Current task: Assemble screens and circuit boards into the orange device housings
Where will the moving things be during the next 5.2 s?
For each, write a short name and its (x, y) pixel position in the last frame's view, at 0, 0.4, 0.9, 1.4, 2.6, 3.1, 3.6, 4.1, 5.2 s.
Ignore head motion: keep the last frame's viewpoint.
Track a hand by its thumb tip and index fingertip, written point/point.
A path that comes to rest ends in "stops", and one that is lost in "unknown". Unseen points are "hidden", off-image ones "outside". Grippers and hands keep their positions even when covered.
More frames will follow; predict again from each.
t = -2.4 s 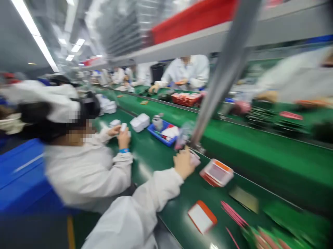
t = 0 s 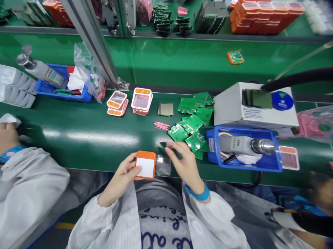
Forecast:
orange device housing: (145, 165) (163, 181) (169, 184) (167, 183) (172, 199) (174, 204) (171, 196) (168, 191) (171, 189)
pink connector strip: (164, 145) (164, 142) (172, 180) (170, 177) hidden (263, 216) (180, 195) (176, 188) (177, 193)
left hand: (145, 166)/(146, 155) (161, 180)/(163, 166) (165, 188)/(167, 163) (165, 185)/(166, 162) (170, 186)/(170, 177) (173, 190)/(173, 180) (169, 187)/(171, 176) (165, 186)/(167, 173) (169, 181)/(170, 172)
right hand: (165, 151)/(162, 147) (172, 143)/(169, 145) (184, 181)/(178, 184) (180, 178)/(174, 180) unknown

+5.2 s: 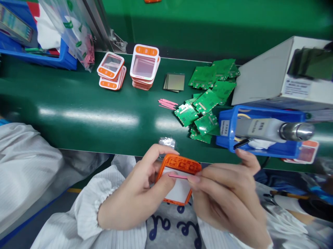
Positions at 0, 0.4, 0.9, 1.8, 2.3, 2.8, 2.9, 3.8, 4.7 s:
orange device housing: (178, 180) (182, 186) (184, 192) (175, 177) (175, 178) (174, 177) (174, 177) (163, 158) (170, 110)
pink connector strip: (178, 176) hidden hidden (176, 168) (174, 169) (173, 169) (173, 169) hidden hidden
left hand: (177, 172)/(178, 160) (181, 174)/(181, 162) (183, 179)/(183, 167) (174, 172)/(176, 158) (174, 173)/(175, 160) (175, 171)/(176, 161) (175, 171)/(175, 160) (167, 143)/(161, 140) (170, 98)/(184, 96)

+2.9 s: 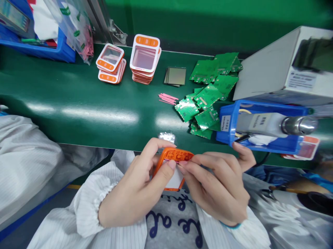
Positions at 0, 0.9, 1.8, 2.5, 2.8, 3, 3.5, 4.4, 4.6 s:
orange device housing: (173, 169) (162, 151) (170, 103) (154, 94) (147, 101) (144, 99) (154, 105) (138, 101) (142, 106)
green circuit board: hidden hidden hidden hidden hidden (206, 97) (165, 106) (148, 99) (154, 107)
left hand: (174, 163)/(175, 153) (167, 135)/(160, 133) (170, 90)/(184, 89) (154, 83)/(173, 73) (149, 86)/(164, 77) (146, 88)/(159, 74) (157, 101)/(165, 88) (140, 100)/(159, 76) (145, 108)/(163, 80)
right hand: (183, 163)/(182, 168) (174, 150)/(169, 146) (183, 108)/(178, 96) (176, 101)/(175, 92) (181, 105)/(176, 88) (193, 101)/(192, 81) (178, 104)/(179, 84) (151, 117)/(163, 73) (151, 122)/(164, 82)

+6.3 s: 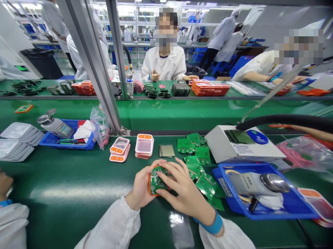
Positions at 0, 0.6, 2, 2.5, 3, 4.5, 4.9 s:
orange device housing: (159, 181) (159, 179) (166, 170) (163, 172) (164, 174) (166, 174) (167, 178)
left hand: (155, 166)/(164, 162) (155, 165)/(164, 160) (163, 168)/(163, 165) (173, 181)/(167, 165) (165, 170)/(166, 164) (165, 185)/(167, 159) (172, 190)/(171, 161)
right hand: (159, 188)/(156, 175) (159, 190)/(156, 174) (175, 163)/(156, 166) (171, 165)/(156, 169) (172, 164)/(160, 169) (174, 165)/(160, 168) (177, 166)/(160, 173)

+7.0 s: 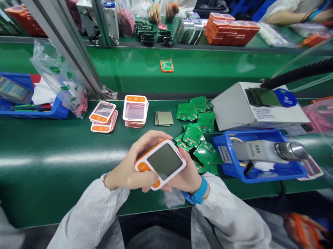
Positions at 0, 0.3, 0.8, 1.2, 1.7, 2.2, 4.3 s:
orange device housing: (160, 164) (163, 164) (163, 161) (161, 162) hidden hidden (130, 54)
left hand: (165, 181)/(171, 141) (166, 184)/(174, 140) (163, 183)/(172, 137) (155, 186)/(172, 137) (153, 183)/(174, 136) (148, 173)/(173, 139) unknown
right hand: (179, 147)/(155, 157) (179, 147)/(155, 158) (180, 144)/(153, 159) (177, 143)/(149, 155) (179, 146)/(154, 151) (181, 147)/(150, 149) (132, 62)/(135, 59)

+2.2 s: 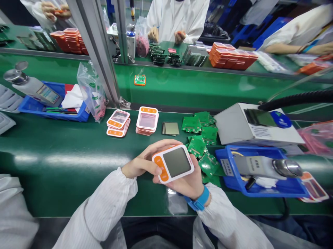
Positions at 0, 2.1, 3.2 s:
orange device housing: (173, 164) (149, 73) (136, 66)
green circuit board: hidden (149, 73) (136, 66)
right hand: (189, 153)/(161, 153) (147, 78)/(149, 75) (159, 131)/(158, 124)

